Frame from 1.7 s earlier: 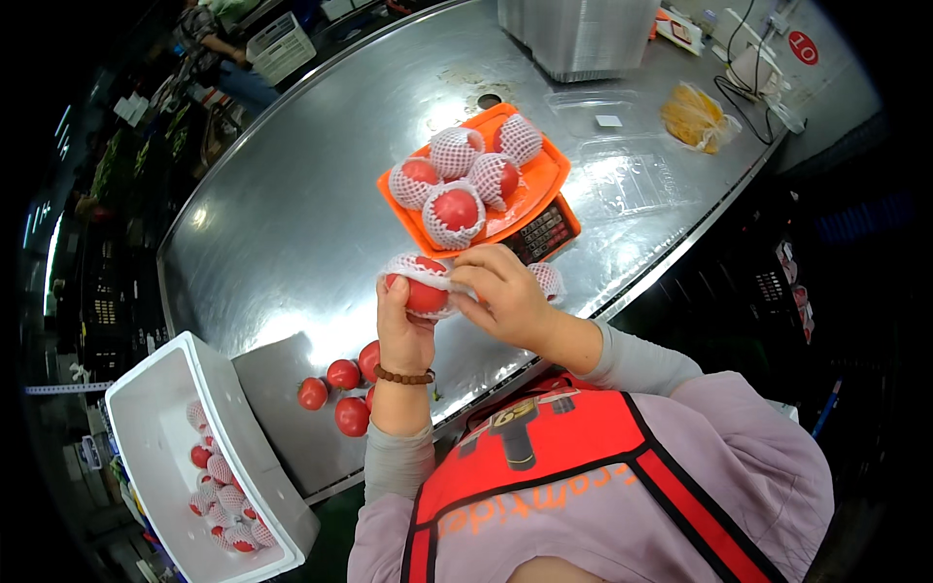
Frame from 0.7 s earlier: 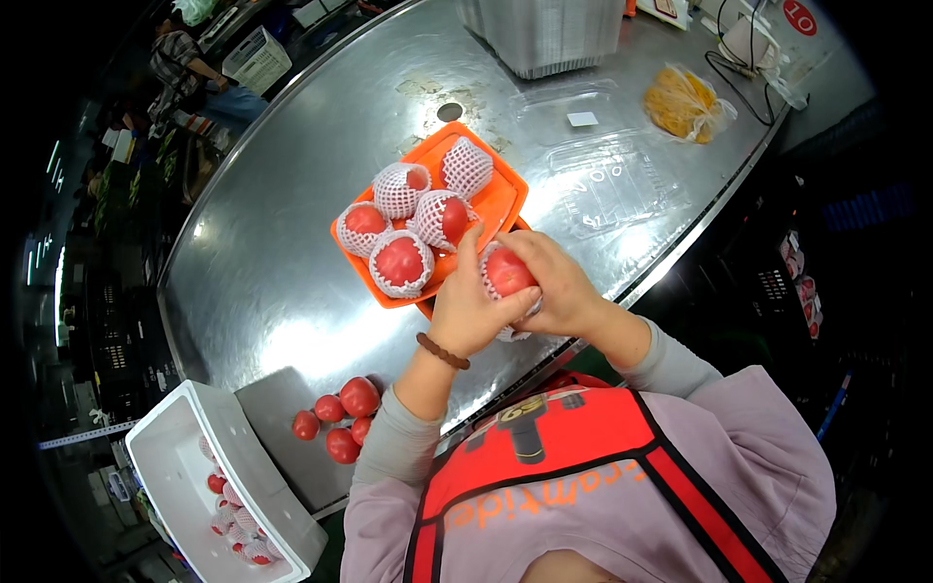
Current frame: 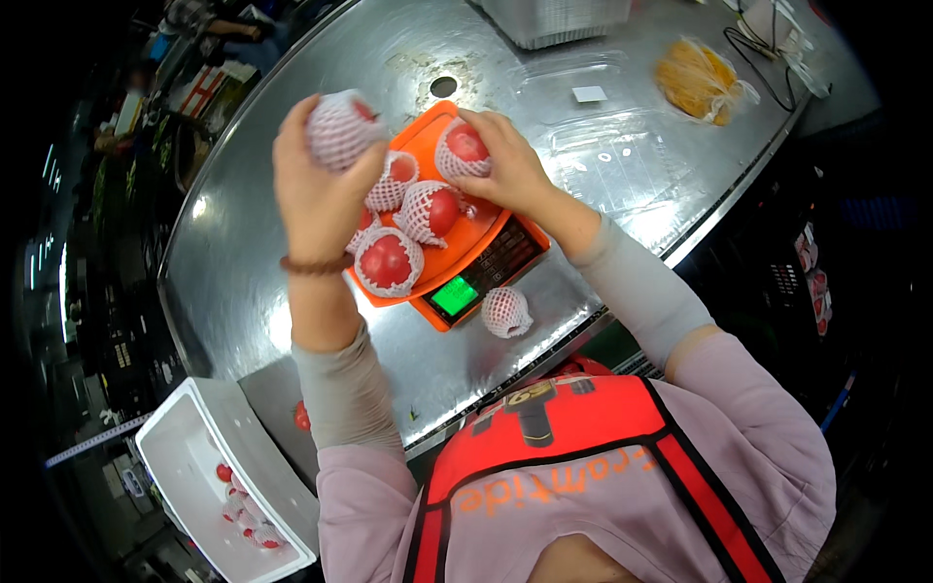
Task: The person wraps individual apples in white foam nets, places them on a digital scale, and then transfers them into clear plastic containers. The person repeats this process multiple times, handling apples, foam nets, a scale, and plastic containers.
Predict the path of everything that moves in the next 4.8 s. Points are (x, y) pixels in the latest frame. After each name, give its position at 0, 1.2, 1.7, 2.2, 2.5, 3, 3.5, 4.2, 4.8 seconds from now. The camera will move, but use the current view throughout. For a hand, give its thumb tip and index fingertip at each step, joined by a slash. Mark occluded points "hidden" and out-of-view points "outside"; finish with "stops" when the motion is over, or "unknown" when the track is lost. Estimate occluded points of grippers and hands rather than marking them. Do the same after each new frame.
red tomato in white foam net: (344, 130) (471, 348) (422, 294) (445, 211) (433, 215) stops
red tomato in white foam net: (430, 211) (430, 211) (420, 218) (558, 262) (584, 289) (567, 282) (556, 271) (561, 275) (442, 218)
red tomato in white foam net: (349, 221) (349, 221) (349, 221) (349, 221) (349, 221) (349, 221) (349, 221) (349, 221) (296, 292)
left hand: (385, 145)/(329, 103) (491, 364)/(458, 328) (454, 315)/(397, 273) (459, 237)/(424, 183) (349, 266)/(285, 240) (303, 336)/(270, 328) (327, 335)/(300, 323) (346, 258)/(315, 230) (323, 307)/(288, 266)
right hand: (462, 183)/(466, 116) (528, 328)/(506, 292) (445, 234)/(413, 200) (566, 288)/(557, 240) (589, 312)/(582, 267) (576, 303)/(566, 261) (564, 294)/(558, 251) (571, 294)/(558, 256) (443, 254)/(428, 191)

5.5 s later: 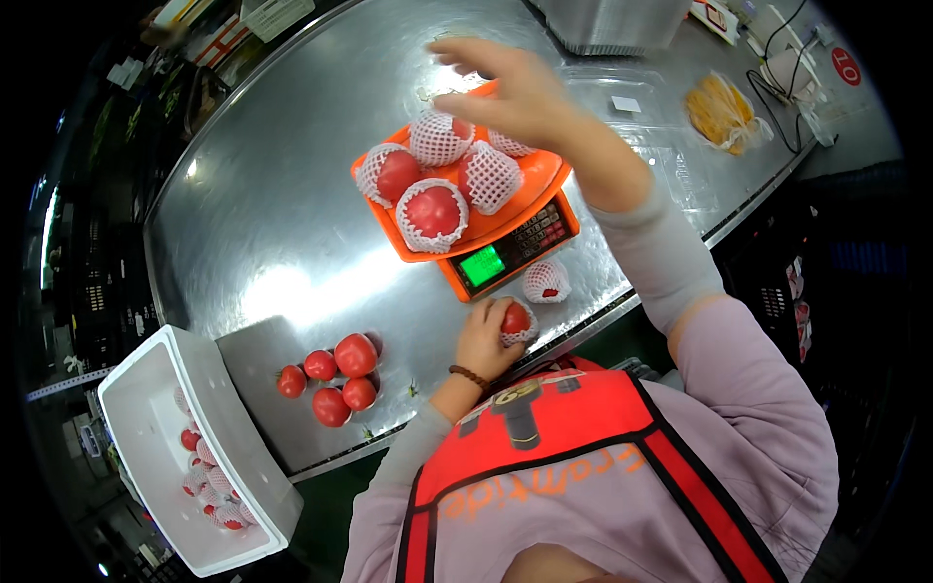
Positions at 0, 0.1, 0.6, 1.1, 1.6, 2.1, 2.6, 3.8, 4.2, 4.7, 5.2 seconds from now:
red tomato in white foam net: hidden hidden hidden hidden (190, 390) (181, 377) (186, 390) (232, 403) (286, 368) (294, 373) (307, 353)
white foam net sleeve: hidden hidden hidden hidden (188, 388) (179, 374) (186, 388) (246, 423) (300, 360) (343, 340) (310, 340)
left hand: (515, 342)/(509, 301) (529, 337)/(522, 295) (533, 341)/(505, 292) (179, 426)/(180, 422) (178, 414)/(171, 411) (184, 373)/(170, 368) (180, 383)/(176, 377) (233, 414)/(194, 399) (292, 385)/(267, 340) (280, 369)/(294, 336) (333, 352)/(287, 329)
right hand: (430, 116)/(423, 55) (545, 121)/(547, 78) (568, 191)/(565, 164) (504, 185)/(500, 179) (373, 338)/(373, 327) (347, 372)/(342, 360) (321, 375)/(317, 364) (231, 384)/(227, 366) (305, 388)/(275, 329) (356, 295)/(345, 301) (338, 365)/(316, 348)

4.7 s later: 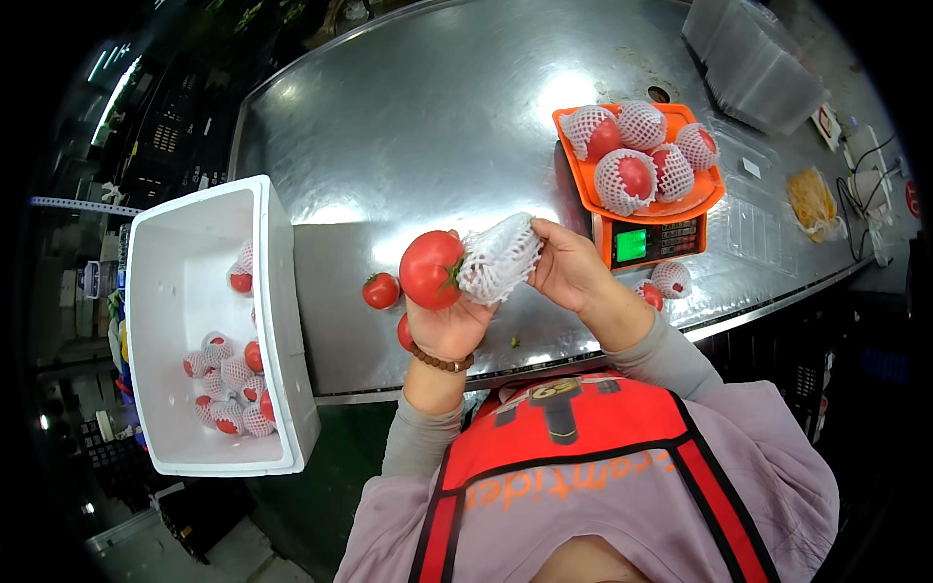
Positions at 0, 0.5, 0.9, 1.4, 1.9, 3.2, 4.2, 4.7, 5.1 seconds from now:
red tomato in white foam net: (671, 172) (671, 172) (671, 172) (671, 172) (671, 172) (721, 283) (701, 283) stops
red tomato in white foam net: (625, 179) (625, 179) (625, 179) (625, 179) (625, 179) (625, 179) (625, 179) (628, 175) (759, 231)
red tomato in white foam net: (434, 270) (461, 254) (503, 249) (501, 250) (568, 253) (669, 183) (668, 174) (660, 161) (779, 220)
white foam net sleeve: (499, 258) (473, 241) (486, 270) (480, 259) (570, 251) (674, 182) (672, 168) (660, 159) (775, 213)
left hand: (417, 261)/(454, 231) (484, 265)/(436, 226) (460, 247)/(459, 233) (472, 243)/(473, 226) (570, 280)/(553, 222) (686, 170)/(654, 149) (563, 195)/(537, 156) (631, 194)/(622, 144) (752, 252)/(756, 201)
right hand: (533, 219)/(518, 220) (497, 276)/(491, 246) (508, 258)/(506, 221) (504, 269)/(503, 223) (584, 273)/(589, 215) (708, 294)/(727, 268) (701, 269)/(725, 237) (654, 186)/(659, 151) (769, 228)/(781, 202)

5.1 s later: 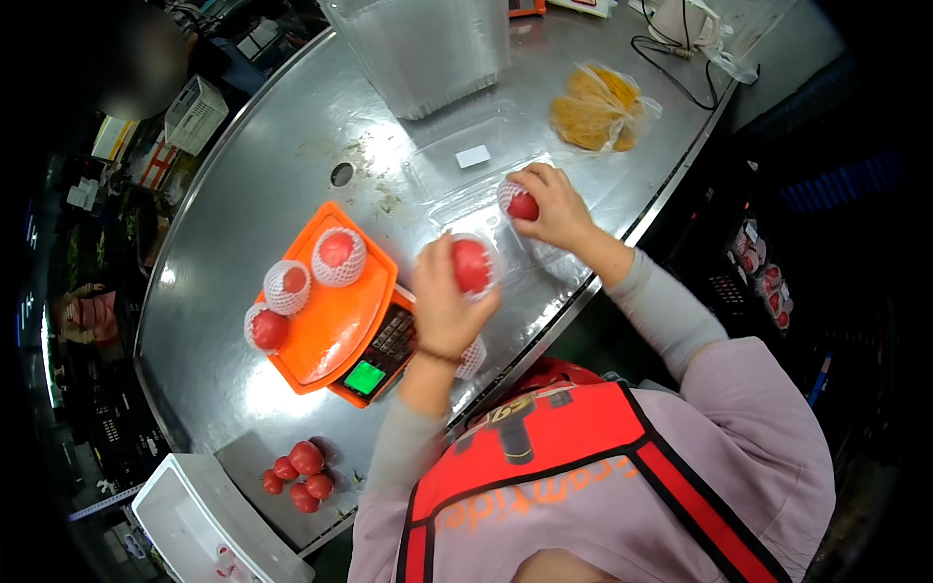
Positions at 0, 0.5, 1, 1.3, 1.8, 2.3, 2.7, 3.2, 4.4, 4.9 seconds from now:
red tomato in white foam net: (338, 255) (338, 255) (338, 255) (335, 257) (550, 206) (555, 214) (560, 215) (568, 207) stops
red tomato in white foam net: (267, 328) (267, 328) (267, 328) (267, 328) (267, 328) (267, 328) (267, 328) (369, 277) (470, 252) (486, 249)
red tomato in white foam net: (287, 286) (287, 286) (287, 286) (292, 283) (442, 229) (473, 224) stops
red tomato in white foam net: (469, 267) (522, 235) (520, 232) (520, 232) (520, 232) (520, 232) (520, 232) (508, 230) (517, 222) (517, 222)
red tomato in white foam net: (522, 200) (528, 201) (529, 194) (537, 184) stops
white foam net sleeve: (512, 197) (517, 195) (523, 193) (536, 181) stops
left hand: (486, 288)/(444, 237) (538, 258)/(505, 212) (299, 306)/(261, 273) (300, 300)/(275, 264) (439, 255)/(417, 204) (480, 248)/(459, 207) (292, 324)/(241, 309) (393, 291)/(348, 260) (484, 273)/(447, 242) (494, 286)/(487, 251)
right hand: (515, 219)/(508, 179) (533, 212)/(515, 187) (541, 205)/(517, 183) (375, 276)/(341, 240) (547, 233)/(542, 189) (560, 241)/(549, 201) (568, 236)/(556, 197) (501, 238)/(488, 197) (501, 273)/(500, 266) (501, 242)/(506, 230)

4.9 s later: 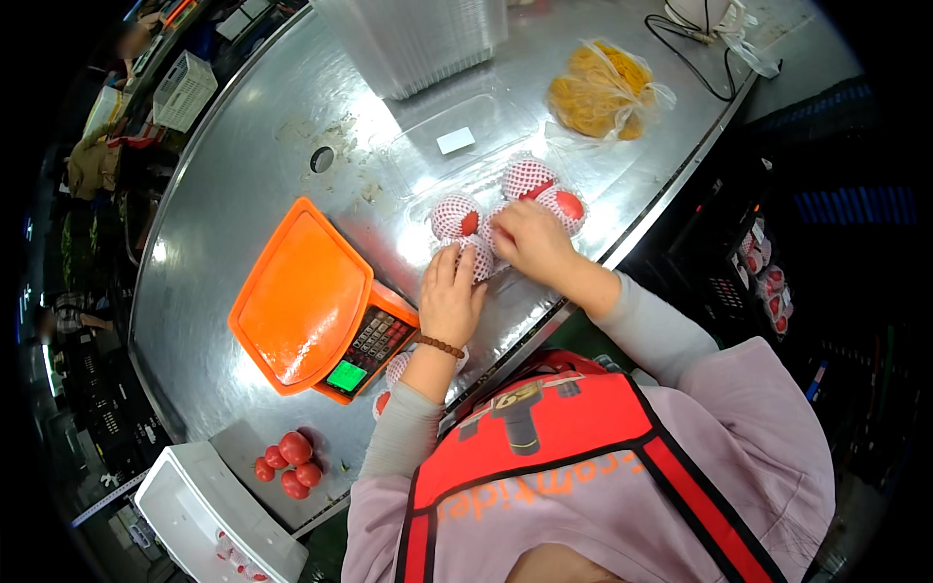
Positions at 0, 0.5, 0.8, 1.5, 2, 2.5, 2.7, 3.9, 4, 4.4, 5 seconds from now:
red tomato in white foam net: (563, 210) (563, 210) (555, 212) (534, 234) (559, 218) stops
red tomato in white foam net: (499, 233) (513, 229) (520, 226) hidden hidden (504, 231) stops
clear plastic clamshell container with label: (487, 207) (487, 207) (487, 207) (487, 207) (487, 207) (478, 224) (485, 236) (500, 228) (502, 224) stops
left hand: (479, 286)/(472, 250) (490, 288)/(480, 251) (520, 256)/(512, 218) (512, 250)/(501, 215) (512, 249)/(504, 213) (412, 271)/(378, 241) (399, 284)/(381, 269) (450, 301)/(453, 303) (452, 301)/(455, 304) (450, 299)/(452, 306) (455, 307)/(449, 318)
right hand: (487, 240)/(493, 227) (455, 224)/(462, 188) (548, 232)/(542, 193) (534, 263)/(525, 225) (541, 216)/(545, 180) (555, 171)/(544, 180) (564, 247)/(564, 232) (589, 235)/(585, 240) (592, 221)/(597, 215) (427, 232)/(421, 182) (633, 82)/(640, 83)

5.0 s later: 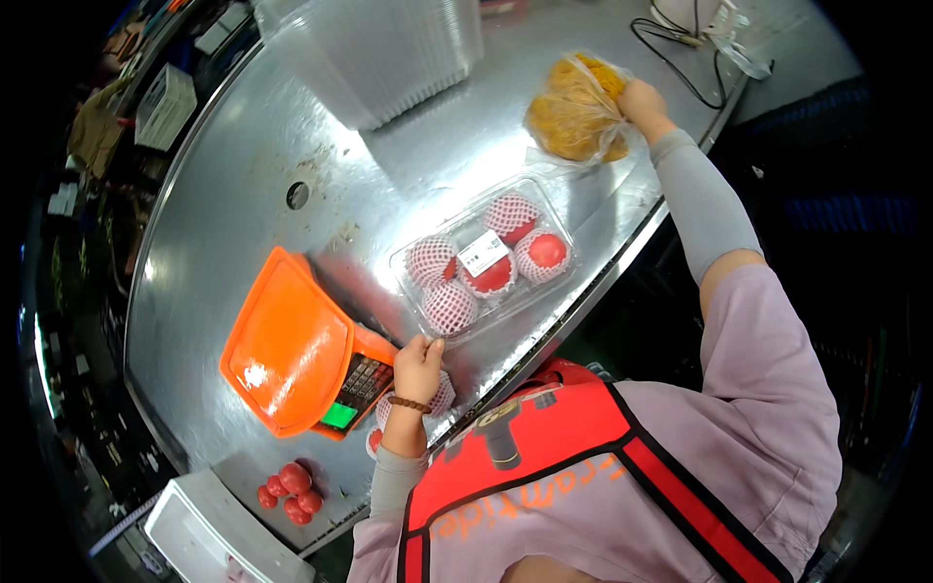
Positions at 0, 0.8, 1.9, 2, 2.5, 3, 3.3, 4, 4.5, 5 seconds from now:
red tomato in white foam net: (542, 255) (542, 255) (542, 255) (542, 255) (542, 255) (534, 252) (527, 240) (531, 240) (516, 238) (511, 307)
red tomato in white foam net: (449, 308) (449, 308) (449, 308) (449, 308) (449, 308) (456, 309) (471, 314) (514, 326) (547, 372) (526, 467)
red tomato in white foam net: (432, 262) (432, 262) (432, 262) (432, 262) (432, 262) (428, 264) (433, 270) (448, 288) (482, 362) (469, 426)
red tomato in white foam net: (487, 270) (487, 270) (487, 270) (487, 270) (487, 270) (484, 270) (484, 267) (499, 278) (514, 311) (500, 394)
red tomato in white foam net: (512, 217) (512, 217) (512, 217) (512, 217) (512, 217) (510, 219) (505, 211) (498, 217) (460, 260) (441, 341)
white foam net sleeve: (510, 213) (510, 213) (510, 213) (510, 213) (510, 213) (508, 214) (503, 205) (493, 214) (455, 260) (435, 343)
clear plastic clamshell container with label: (483, 261) (483, 261) (483, 261) (483, 261) (483, 261) (480, 262) (485, 248) (496, 266) (499, 309) (486, 385)
yellow rubber band: hidden hidden (486, 311) (499, 306) (597, 299) (558, 255) (547, 233) (476, 232) (486, 266) (489, 356)
left hand: (439, 343)/(434, 352) (454, 360)/(450, 356) (477, 310)/(477, 309) (490, 302)/(489, 299) (594, 346)/(593, 346) (422, 300)/(386, 293) (476, 277)/(440, 244) (406, 201)/(412, 203) (417, 268)/(455, 257) (406, 351)/(448, 326)
right hand: (619, 93)/(626, 93) (588, 130)/(586, 123) (598, 130)/(599, 133) (573, 136)/(578, 128) (601, 270)/(586, 249) (540, 260)/(555, 243) (530, 247)/(544, 216) (536, 247)/(542, 214) (528, 209)/(534, 206) (562, 370)/(555, 352)

